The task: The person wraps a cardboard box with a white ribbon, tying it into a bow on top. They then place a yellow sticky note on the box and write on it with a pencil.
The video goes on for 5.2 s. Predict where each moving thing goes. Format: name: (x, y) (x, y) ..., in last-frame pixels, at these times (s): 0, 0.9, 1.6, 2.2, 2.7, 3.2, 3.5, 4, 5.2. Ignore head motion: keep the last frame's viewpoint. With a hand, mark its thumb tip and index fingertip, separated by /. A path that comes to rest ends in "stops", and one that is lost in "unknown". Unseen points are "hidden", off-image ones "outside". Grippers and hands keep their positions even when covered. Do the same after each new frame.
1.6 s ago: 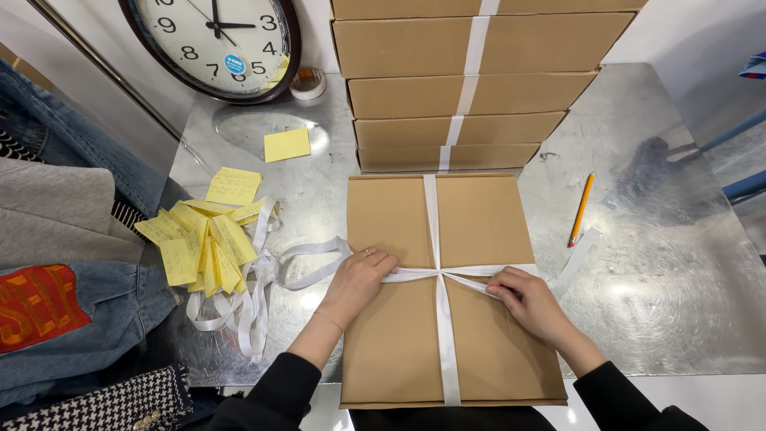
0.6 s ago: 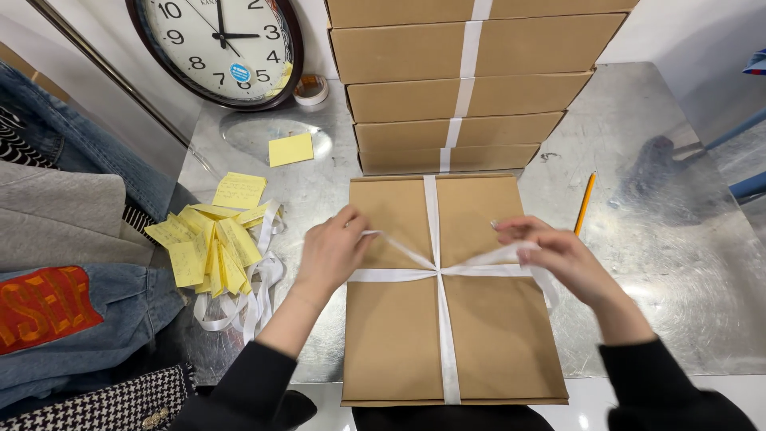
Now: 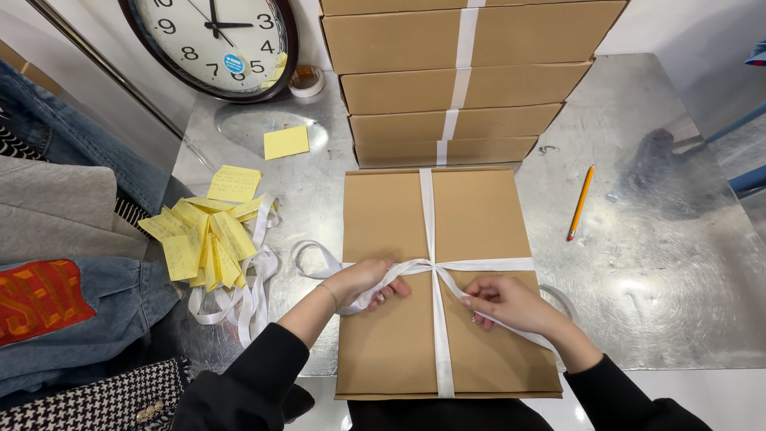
white ribbon: (433, 266) (436, 248) (435, 252) (436, 256) (435, 260) (437, 265) stops
left hand: (391, 254)/(406, 293) (438, 233)/(444, 217) (445, 244)/(426, 222) (422, 246)/(427, 227) (388, 261)/(393, 257) (377, 269)/(381, 268) (379, 298)/(364, 282) (418, 392)/(397, 403) (409, 298)/(435, 283)
right hand: (465, 305)/(466, 307) (438, 222)/(433, 208) (438, 237)/(440, 230) (454, 250)/(448, 247) (478, 259)/(475, 251) (496, 264)/(494, 259) (506, 301)/(514, 281) (525, 295)/(526, 293) (537, 341)/(534, 336)

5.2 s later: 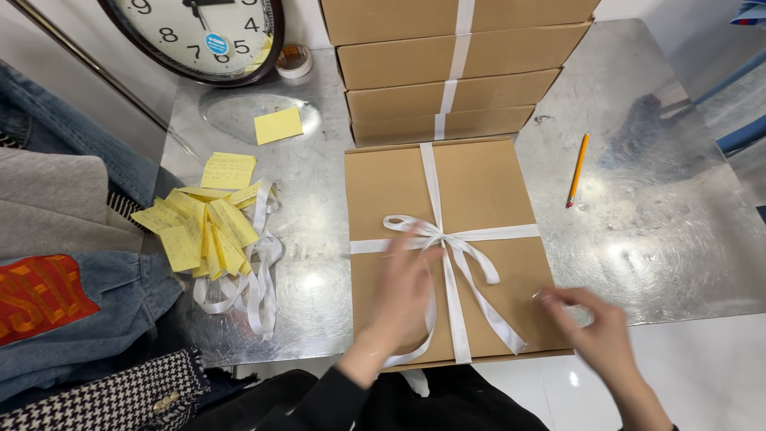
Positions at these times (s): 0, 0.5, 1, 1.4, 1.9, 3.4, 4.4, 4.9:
yellow sticky note: (227, 171) (227, 171) (227, 171) (227, 171) (206, 167) (328, 164) (366, 254) (498, 327)
narrow folded yellow note: hidden hidden hidden hidden hidden (290, 194) (303, 114) (303, 114)
left hand: (419, 269)/(444, 253) (355, 366)/(354, 345) (262, 308)/(267, 290) (261, 253)/(267, 248) (254, 244)/(260, 236) (276, 201)/(274, 213) (341, 264)/(345, 262) (452, 330)/(467, 329)
right hand: (546, 301)/(541, 297) (532, 262)/(536, 251) (373, 229)/(368, 212) (286, 185)/(288, 187) (233, 185)/(222, 163) (337, 170)/(343, 178) (401, 248)/(408, 226) (530, 337)/(524, 307)

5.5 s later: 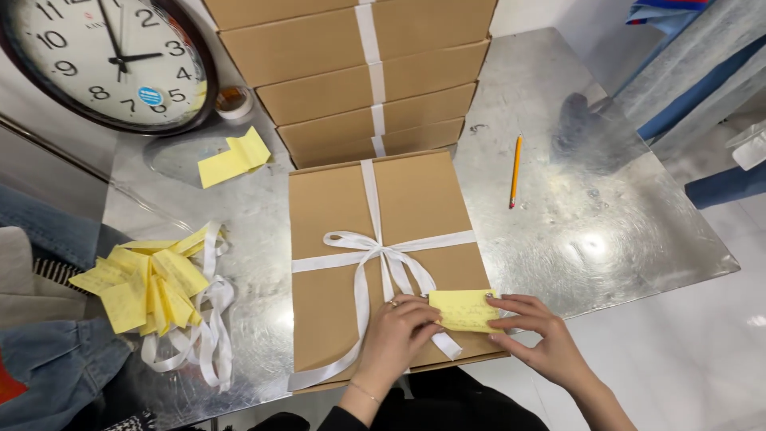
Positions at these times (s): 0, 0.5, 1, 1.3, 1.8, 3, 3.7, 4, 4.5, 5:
yellow sticky note: (463, 310) (462, 304) (460, 302) (459, 303) (458, 304) (460, 302) (460, 303) (456, 309) (481, 283) (455, 223)
left hand: (442, 328)/(440, 319) (433, 303)/(432, 301) (432, 299)/(429, 297) (432, 298)/(427, 297) (433, 299)/(427, 288) (464, 350)/(463, 310) (432, 344)/(435, 308) (438, 326)/(435, 306) (450, 286)/(449, 283) (428, 236)/(429, 234)
right hand: (491, 337)/(487, 329) (484, 299)/(484, 299) (479, 297)/(480, 298) (480, 298)/(480, 298) (480, 298)/(480, 291) (471, 294)/(493, 265) (490, 305)/(499, 275) (480, 310)/(473, 297) (488, 286)/(485, 280) (505, 210)/(501, 197)

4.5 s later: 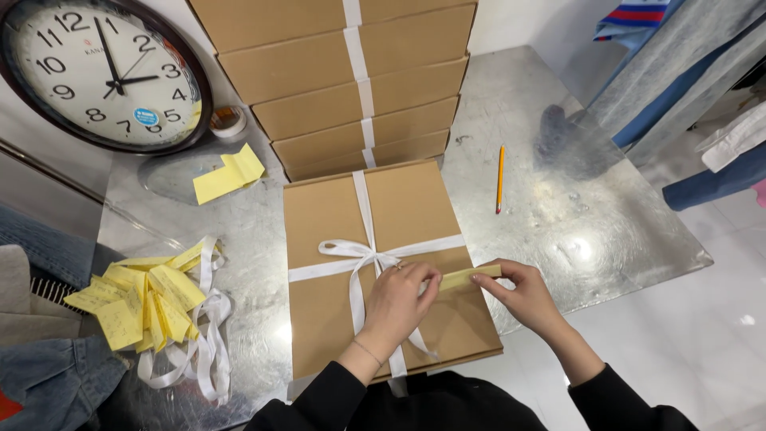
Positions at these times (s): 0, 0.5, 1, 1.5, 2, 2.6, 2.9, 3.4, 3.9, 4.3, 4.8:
yellow sticky note: (467, 278) (439, 223) (421, 203) (445, 246) (445, 272) (444, 272) (446, 276) (442, 279) (443, 276) (446, 274) (440, 282)
yellow pencil: (500, 180) (500, 180) (498, 179) (498, 177) (534, 223) (469, 221) (497, 234) (494, 260) (499, 271) (497, 272) (497, 261)
left hand: (438, 281)/(436, 279) (415, 235)/(416, 234) (400, 217)/(400, 216) (416, 254)/(420, 252) (424, 285)/(423, 284) (431, 294)/(425, 281) (436, 301)/(430, 293) (424, 305)/(427, 306) stops
right hand: (474, 280)/(470, 275) (486, 209)/(483, 198) (487, 205)/(500, 213) (487, 221)/(488, 224) (465, 228)/(463, 235) (461, 219)/(449, 204) (494, 202)/(482, 240) (436, 263)/(455, 259) (425, 277)/(451, 289) (426, 280)/(443, 294) (429, 276)/(438, 275)

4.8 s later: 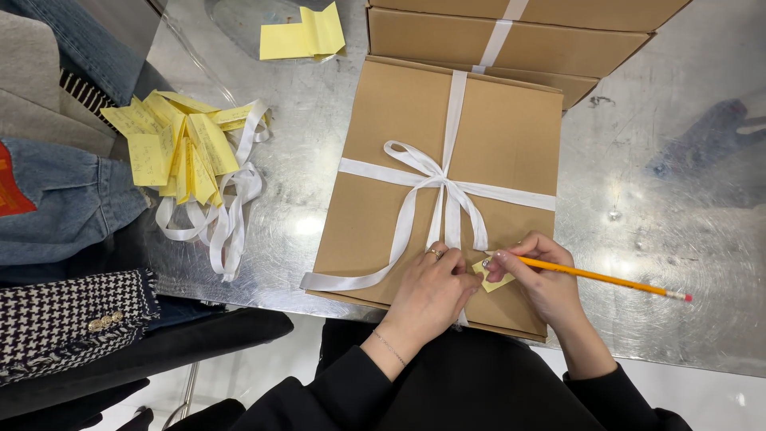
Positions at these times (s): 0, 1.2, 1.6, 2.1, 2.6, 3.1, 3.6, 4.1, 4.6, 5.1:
yellow pencil: (589, 275) (576, 281) (577, 282) (576, 285) (577, 285) (577, 286) (577, 289) (595, 285) (587, 277) (586, 279)
right hand: (494, 254)/(506, 258) (488, 257)/(508, 283) (489, 255)/(506, 282) (491, 256)/(511, 284) (493, 255)/(514, 283) (495, 254)/(517, 282) (498, 251)/(519, 281) (509, 242)/(523, 274) (501, 248)/(521, 276) (504, 248)/(524, 276)

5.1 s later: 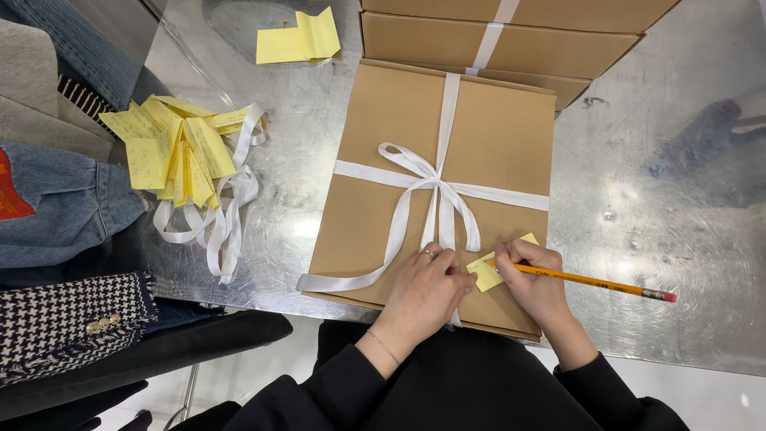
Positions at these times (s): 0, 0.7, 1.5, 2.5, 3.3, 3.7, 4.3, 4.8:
yellow pencil: (582, 279) (583, 282) (592, 277) (594, 278) (593, 281) (600, 288) stops
right hand: (500, 249)/(519, 277) (505, 246)/(523, 277) (507, 242)/(524, 272) (513, 243)/(530, 273) (515, 242)/(533, 273) (523, 239)/(532, 273) stops

